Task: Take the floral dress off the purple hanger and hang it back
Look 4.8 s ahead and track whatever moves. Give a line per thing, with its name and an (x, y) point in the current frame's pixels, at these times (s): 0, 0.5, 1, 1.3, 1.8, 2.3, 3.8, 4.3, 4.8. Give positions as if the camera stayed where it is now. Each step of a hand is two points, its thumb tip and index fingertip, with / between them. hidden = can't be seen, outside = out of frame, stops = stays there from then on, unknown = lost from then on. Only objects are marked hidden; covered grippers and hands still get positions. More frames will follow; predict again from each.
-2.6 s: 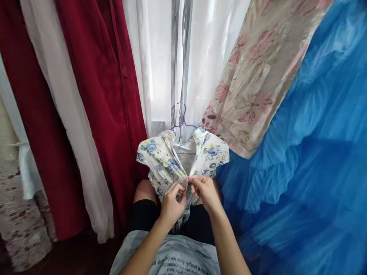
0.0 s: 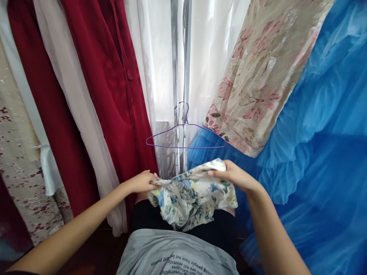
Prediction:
white dress with blue flowers: (192, 197) (170, 172) (175, 179) (181, 179) (185, 171) (183, 171) hidden (167, 175) (173, 178)
purple wire hanger: (186, 133) (186, 133) (185, 136) (186, 134) (184, 130) (184, 131) hidden (174, 133) (174, 133)
left hand: (162, 188)/(156, 191) (147, 141)/(145, 145) (163, 139)/(161, 139) (168, 133)/(168, 132) (157, 133)/(157, 135) (153, 136)/(150, 142) unknown
right hand: (207, 174)/(206, 175) (190, 151)/(192, 156) (188, 157)/(192, 164) (211, 154)/(215, 139) (215, 133)/(211, 139) (223, 139)/(214, 146) (255, 212)/(237, 214) (181, 178)/(182, 186) (191, 181)/(193, 191)

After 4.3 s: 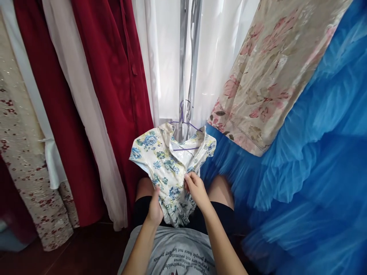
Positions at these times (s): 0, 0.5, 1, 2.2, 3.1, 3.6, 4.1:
white dress with blue flowers: (171, 172) (177, 175) (180, 166) (175, 164) (185, 196) (192, 193) (203, 180)
left hand: (160, 183)/(168, 178) (164, 187)/(152, 181) (187, 192)/(187, 196) (147, 121)/(148, 121) (195, 162)/(196, 166) (184, 174)/(181, 183) (179, 182)/(172, 187)
right hand: (185, 175)/(186, 182) (195, 178)/(197, 188) (183, 169)/(185, 179) (179, 161)/(182, 166) (195, 175)/(194, 182) (207, 176)/(205, 176) (235, 145)/(239, 147)

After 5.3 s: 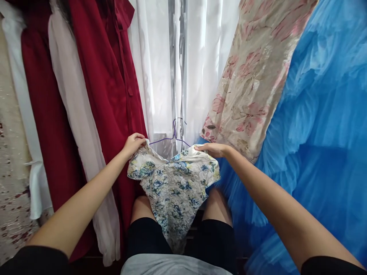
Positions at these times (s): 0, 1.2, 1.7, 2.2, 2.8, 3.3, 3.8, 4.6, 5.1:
white dress with blue flowers: (174, 183) (172, 187) (146, 219) (186, 182) (182, 189) (176, 188) (177, 189) (182, 180) (184, 183)
purple wire hanger: (174, 142) (148, 146) (167, 142) (193, 137) (182, 146) (184, 145) (184, 148) (185, 152) (185, 152)
left hand: (145, 140)/(144, 139) (144, 152)/(146, 151) unknown
right hand: (195, 150)/(193, 153) (185, 169)/(186, 164) (198, 171)/(197, 179) (233, 150)/(230, 154) (236, 172)/(230, 166) (189, 194)/(191, 204) (191, 199)/(195, 209) (190, 173)/(191, 180) (192, 150)/(192, 154)

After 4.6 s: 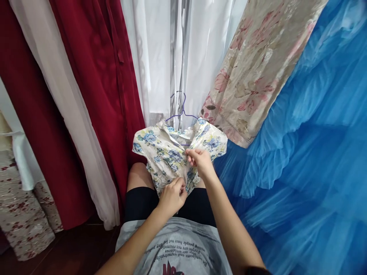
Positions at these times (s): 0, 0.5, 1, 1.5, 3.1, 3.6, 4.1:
white dress with blue flowers: (177, 157) (179, 158) (177, 158) (180, 164) (194, 186) (183, 175) (170, 166)
left hand: (182, 189)/(185, 189) (182, 152)/(184, 146) (155, 107)/(158, 109) (146, 157)/(145, 157) (196, 174)/(198, 174) (157, 172)/(154, 171) (142, 141)/(142, 141)
right hand: (186, 150)/(186, 156) (190, 125)/(189, 130) (182, 140)/(185, 146) (199, 161)/(196, 163) (187, 184)/(195, 186) (206, 148)/(207, 151) (194, 146)/(193, 149)

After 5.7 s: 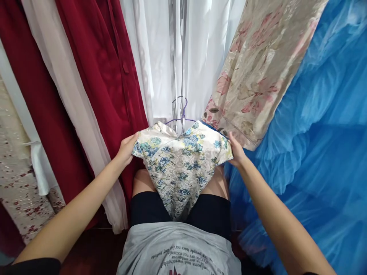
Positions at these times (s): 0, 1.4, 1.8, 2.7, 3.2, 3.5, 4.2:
white dress with blue flowers: (181, 162) hidden (170, 165) (178, 162) (180, 163) (175, 164) (182, 178)
purple wire hanger: (182, 122) hidden hidden (174, 122) stops
right hand: (220, 134)/(210, 142) (191, 192)/(186, 193) (176, 175)/(181, 181) (174, 144)/(178, 150) (180, 131)/(181, 135) (176, 138)/(178, 143) (197, 162)/(196, 167)

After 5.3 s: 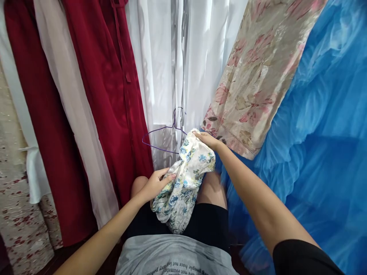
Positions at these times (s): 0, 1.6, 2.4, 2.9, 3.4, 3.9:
white dress with blue flowers: (185, 182) (177, 169) (169, 174) (129, 215) (182, 175) (175, 170)
purple wire hanger: (173, 135) (175, 131) (148, 138) (136, 169) (189, 135) (187, 130)
left hand: (174, 175)/(175, 177) (155, 135)/(151, 135) (149, 137)/(145, 144) (160, 140)/(169, 148) (139, 149)/(157, 151) (150, 155)/(149, 147)
right hand: (194, 132)/(195, 136) (216, 136)/(208, 144) (198, 131)/(183, 140) (177, 158)/(175, 154) (218, 149)/(216, 151) (211, 136)/(206, 139)

